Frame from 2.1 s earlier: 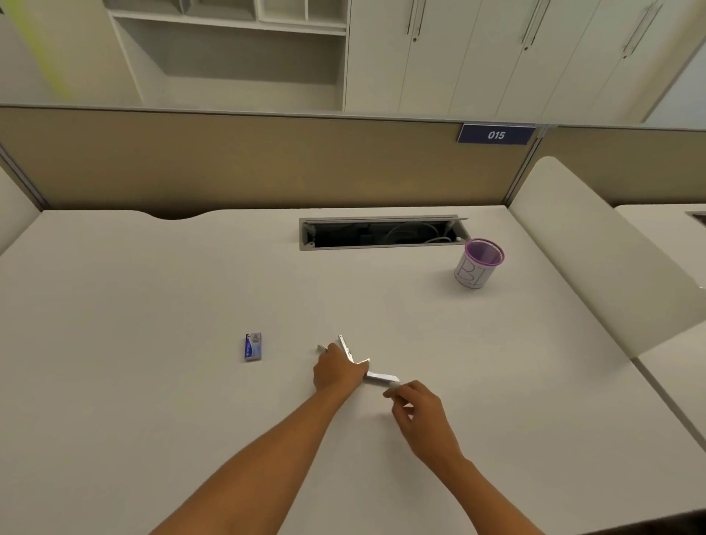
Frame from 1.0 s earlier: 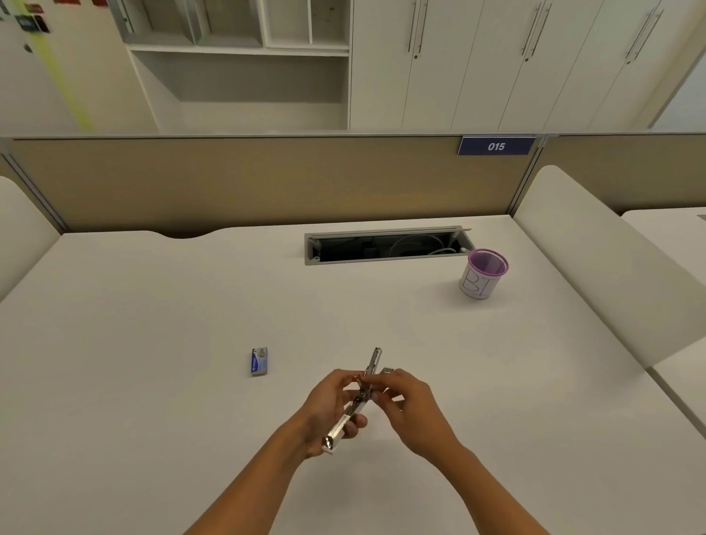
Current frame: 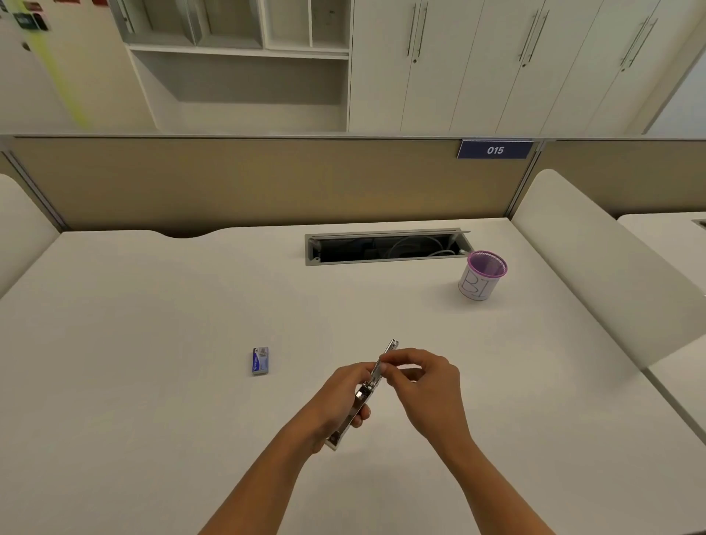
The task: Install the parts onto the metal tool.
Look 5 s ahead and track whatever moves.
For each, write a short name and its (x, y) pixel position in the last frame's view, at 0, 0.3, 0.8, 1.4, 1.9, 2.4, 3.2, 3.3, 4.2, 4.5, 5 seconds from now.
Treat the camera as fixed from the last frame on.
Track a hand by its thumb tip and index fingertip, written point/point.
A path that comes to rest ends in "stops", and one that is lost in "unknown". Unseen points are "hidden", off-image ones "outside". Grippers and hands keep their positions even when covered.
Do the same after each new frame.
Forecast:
silver metal stapler: (363, 394) (366, 397) (370, 401) (372, 402) (373, 402) (374, 403) (371, 405) (372, 405) (370, 405) (366, 404) (358, 424)
left hand: (372, 360)/(389, 370) (371, 364)/(389, 372) (377, 372)/(397, 380) (376, 372)/(398, 379) (377, 373)/(400, 378) (379, 374)/(402, 379) (380, 375)/(398, 384) (379, 374)/(395, 385) (370, 383)/(393, 389) (367, 382)/(385, 391) (364, 402)/(368, 423)
right hand: (382, 365)/(380, 360) (386, 367)/(382, 362) (387, 375)/(389, 370) (397, 377)/(403, 365) (394, 377)/(405, 359) (396, 374)/(404, 358) (395, 377)/(396, 358) (399, 372)/(396, 351) (431, 367)/(404, 349) (403, 364)/(394, 355) (386, 392)/(374, 395)

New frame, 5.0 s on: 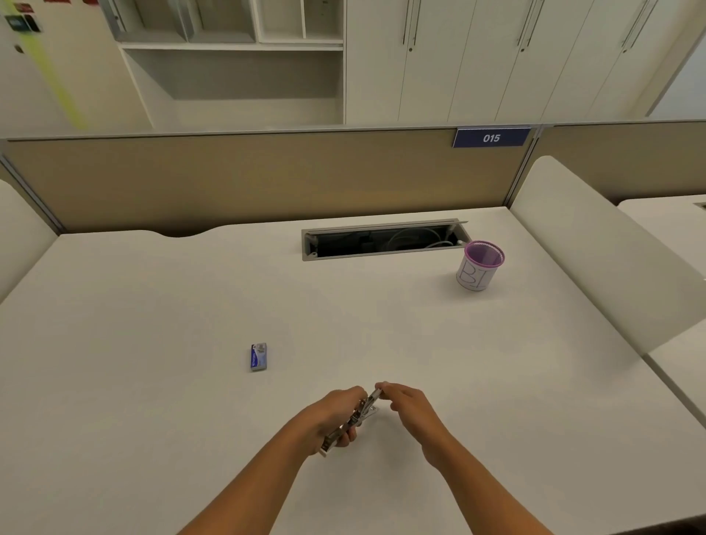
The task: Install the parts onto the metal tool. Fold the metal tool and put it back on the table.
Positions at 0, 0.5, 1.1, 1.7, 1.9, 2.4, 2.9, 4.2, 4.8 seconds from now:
silver metal stapler: (355, 417) (347, 416) (341, 411) (347, 384) (356, 371) (371, 375) (375, 374) (365, 361) (366, 345)
left hand: (360, 395)/(365, 415) (351, 404)/(357, 410) (335, 363)/(353, 382) (353, 374)/(354, 375) (349, 364)/(364, 363) (361, 365)/(364, 359) (360, 363)/(362, 360) (359, 359)/(356, 355) (365, 344)/(364, 346)
right hand: (382, 384)/(370, 388) (380, 371)/(366, 369) (359, 379)/(351, 366) (347, 408)/(341, 382) (359, 379)/(350, 362) (388, 360)/(364, 359) (392, 361)/(371, 357) (355, 374)/(367, 347) (366, 358)/(361, 357)

